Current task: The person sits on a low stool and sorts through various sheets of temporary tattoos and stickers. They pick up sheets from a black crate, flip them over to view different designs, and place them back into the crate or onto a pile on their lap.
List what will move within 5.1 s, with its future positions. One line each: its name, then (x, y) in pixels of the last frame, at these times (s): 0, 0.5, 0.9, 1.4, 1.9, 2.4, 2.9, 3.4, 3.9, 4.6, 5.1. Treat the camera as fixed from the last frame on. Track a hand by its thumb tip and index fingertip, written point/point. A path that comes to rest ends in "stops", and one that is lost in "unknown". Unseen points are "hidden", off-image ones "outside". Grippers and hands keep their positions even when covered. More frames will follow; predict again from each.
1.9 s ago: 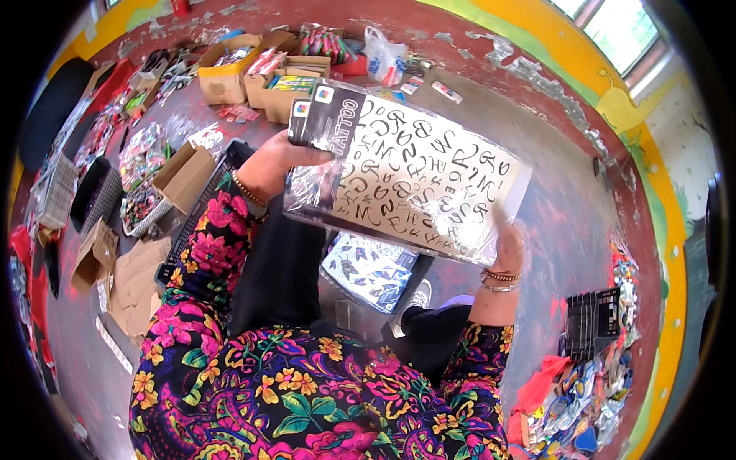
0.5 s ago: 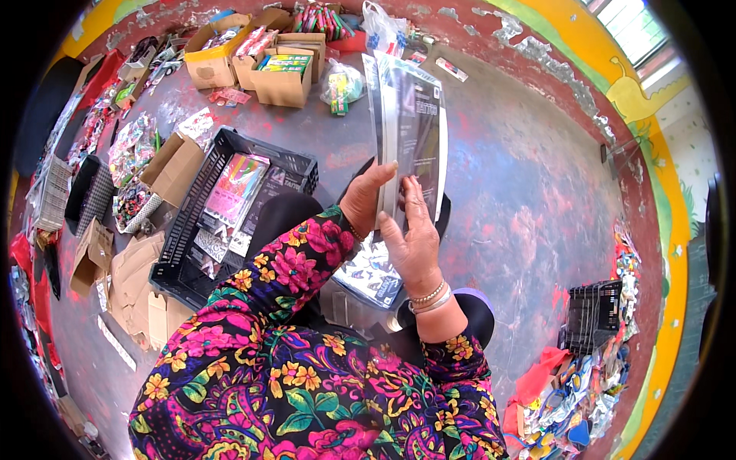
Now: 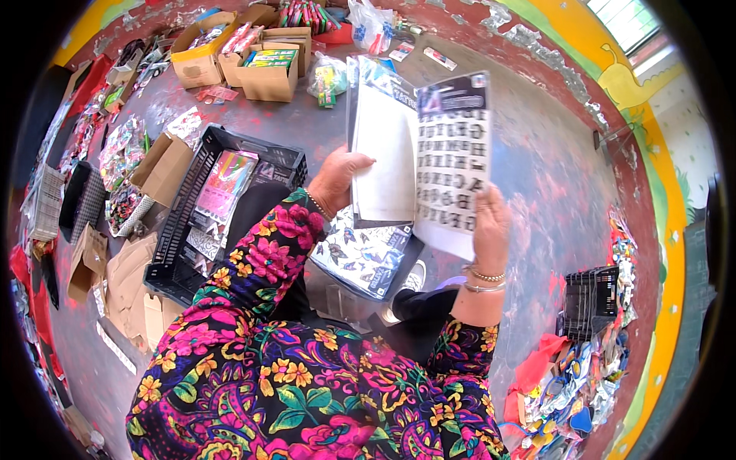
stack of script-letter tattoo sheets: (377, 140) (371, 150) (381, 159) (368, 157) (391, 171) (417, 193) (404, 178) (377, 159) (371, 170) (341, 126) (363, 140)
bold block-letter tattoo sheet: (452, 163) (438, 182) (477, 166) (435, 170) (431, 180) (440, 219) (422, 186) (435, 179) (449, 181) (400, 224) (366, 256)
white-backed alphabet tattoo sheet: (385, 149) (375, 161) (387, 167) (374, 169) hidden hidden hidden hidden (381, 166) (347, 123) (365, 138)
left hand: (373, 157)/(382, 148) (371, 168)/(380, 157) (369, 170)/(380, 156) (377, 155)/(387, 151) (392, 187)/(402, 170) (392, 226)/(409, 197) (382, 178)/(392, 160) (386, 180)/(393, 161) (374, 168)/(382, 157) (306, 114)/(305, 104) (324, 119)/(334, 115)
right hand: (479, 192)/(473, 182) (481, 200)/(474, 191) (507, 201)/(502, 185) (471, 196)/(463, 184) (385, 226)/(395, 186) (379, 218)/(387, 178) (492, 192)/(475, 185) (461, 200)/(462, 182) (480, 201)/(476, 191) (431, 226)/(428, 221) (388, 245)/(384, 239)

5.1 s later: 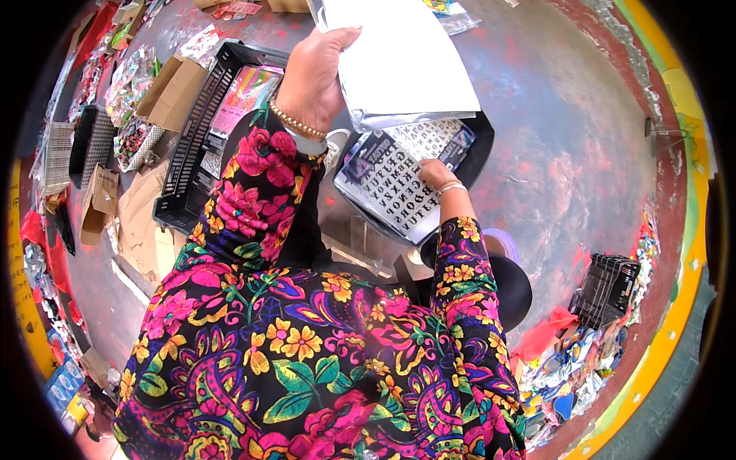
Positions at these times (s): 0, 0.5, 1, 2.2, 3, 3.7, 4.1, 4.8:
stack of script-letter tattoo sheets: (403, 55) (409, 65) (418, 65) (466, 113) (459, 118) (435, 110) (459, 113) (447, 133)
bold block-letter tattoo sheet: (393, 186) (390, 194) (387, 202) stops
white-backed alphabet tattoo sheet: (406, 53) (413, 65) (424, 67) (476, 118) (479, 121) (501, 118) (583, 206) (453, 141)
left hand: (353, 26)/(367, 23) (370, 33)/(380, 35) (392, 55)/(400, 42) (440, 93)/(452, 86) (424, 72)/(451, 80) (416, 71)/(443, 77) (412, 66)/(438, 70) (429, 115)/(440, 105)
right hand: (420, 175)/(415, 168) (410, 175)/(409, 171) (479, 99)/(452, 92) (511, 126)/(537, 109) (532, 133)/(528, 123) (537, 131)/(532, 123) (588, 172)/(564, 143) (511, 129)/(507, 119)

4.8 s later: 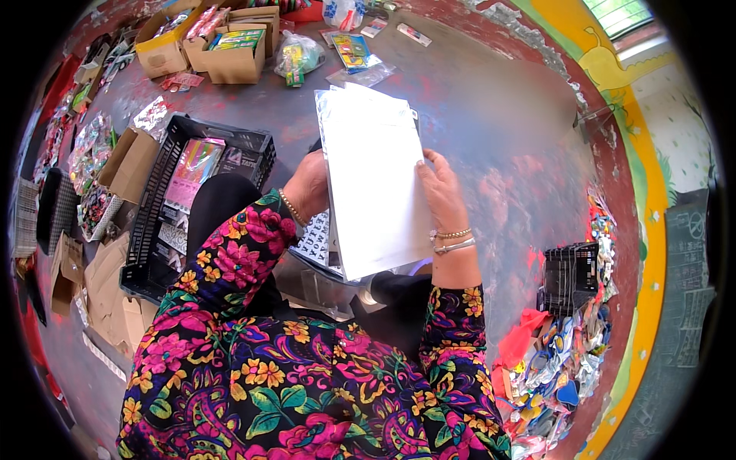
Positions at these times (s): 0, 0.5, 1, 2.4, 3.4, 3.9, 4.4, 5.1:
stack of script-letter tattoo sheets: (368, 178) (357, 172) (362, 160) (332, 129) (290, 116) (283, 129) (286, 127) (312, 129)
white-backed alphabet tattoo sheet: (377, 184) (353, 177) (498, 146) (427, 159) (353, 197) (367, 200) (368, 196) (374, 204)
left hand: (350, 166)/(359, 155) (329, 151)/(338, 153) (336, 135)/(355, 137) (295, 98)/(315, 99) (219, 86)/(241, 78) (200, 83)/(231, 79) (210, 83)/(247, 79) (267, 101)/(289, 97)
right hand: (425, 161)/(421, 153) (422, 182)/(414, 153) (513, 167)/(510, 151) (481, 157)/(474, 155) (378, 174)/(375, 170) (371, 164)/(369, 159) (367, 187)/(367, 166) (387, 113)/(382, 112)

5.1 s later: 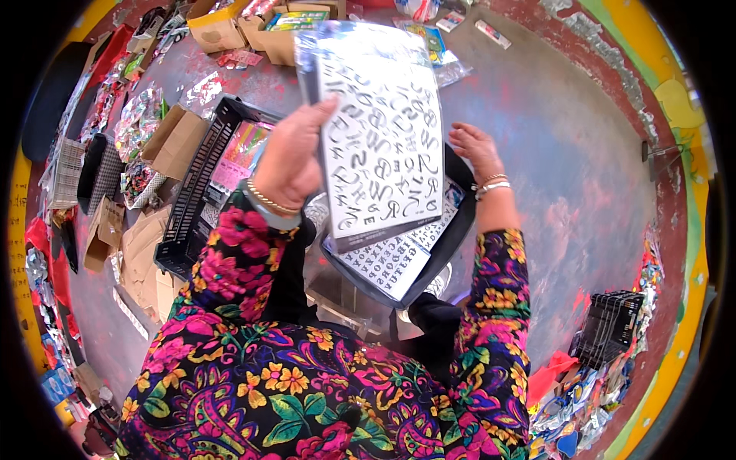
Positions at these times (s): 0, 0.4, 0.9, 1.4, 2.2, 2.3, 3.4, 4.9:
stack of script-letter tattoo sheets: (377, 136) (430, 149) (436, 161) (416, 156) (426, 155) (426, 156) (446, 168) (445, 172)
left hand: (333, 99)/(357, 98) (409, 130)/(432, 131) (423, 141)/(448, 148) (403, 136)/(415, 127) (404, 131)/(418, 120) (404, 131)/(418, 120) (426, 152)/(421, 141) (422, 168)/(435, 148)
right hand: (458, 128)/(453, 126) (426, 173)/(456, 146) (421, 188)/(455, 155) (511, 185)/(510, 168) (495, 188)/(503, 160) (486, 186)/(492, 156) (472, 176)/(469, 159) (426, 197)/(437, 169)

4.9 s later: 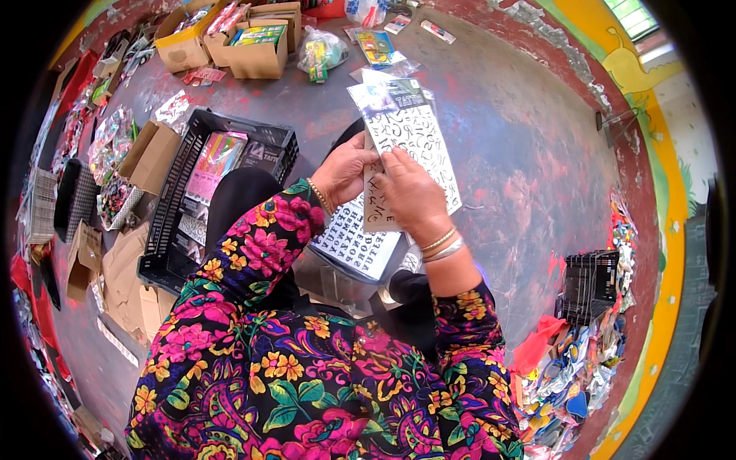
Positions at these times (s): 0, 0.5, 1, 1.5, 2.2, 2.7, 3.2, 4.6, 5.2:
stack of script-letter tattoo sheets: (405, 152) (393, 173) (351, 137) (385, 176) (365, 134) (291, 81) (283, 90) (286, 109) (292, 107)
script-letter tattoo sheet: (412, 155) (425, 179) (511, 166) (424, 171) (440, 141) (425, 171) (384, 176) (391, 193) (397, 193)
left hand: (382, 151)/(392, 131) (393, 166)/(405, 158) (360, 149)/(368, 135) (373, 159)/(384, 142) (363, 133)/(372, 117) (272, 78)/(273, 63) (260, 83)/(265, 71) (253, 99)/(249, 83) (268, 103)/(265, 87)
right hand: (389, 178)/(397, 151) (446, 168)/(457, 157) (514, 165)/(516, 156) (441, 158)/(441, 145) (486, 148)/(485, 138) (461, 173)/(454, 161) (409, 159)/(404, 154) (360, 200)/(366, 183) (366, 202)/(365, 186)

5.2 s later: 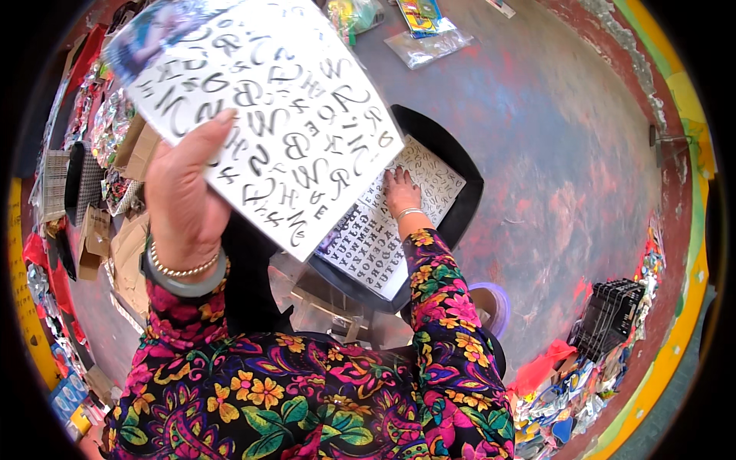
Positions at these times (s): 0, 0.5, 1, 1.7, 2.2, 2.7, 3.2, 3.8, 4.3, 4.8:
stack of script-letter tattoo sheets: (262, 115) (207, 101) (143, 332) (337, 251) (356, 246) (365, 241) (365, 234) (347, 246) (212, 331) (212, 331)
script-letter tattoo sheet: (425, 182) (400, 175) stops
left hand: (224, 117)/(229, 89) (287, 85)/(288, 60) (317, 71)/(330, 47) (310, 54)/(322, 43) (319, 59)/(335, 49) (318, 66)/(337, 55) (323, 73)/(341, 65) (348, 92)/(368, 86) (372, 86)/(395, 90) (238, 214)/(245, 211)
right hand: (389, 188)/(391, 170) (422, 120)/(397, 106) (513, 194)/(513, 176) (440, 231)/(438, 224) (432, 242)/(429, 232) (415, 253)/(416, 249) (408, 251)/(413, 250) (411, 247)/(412, 247) (393, 214)/(395, 219) (450, 227)/(450, 229)

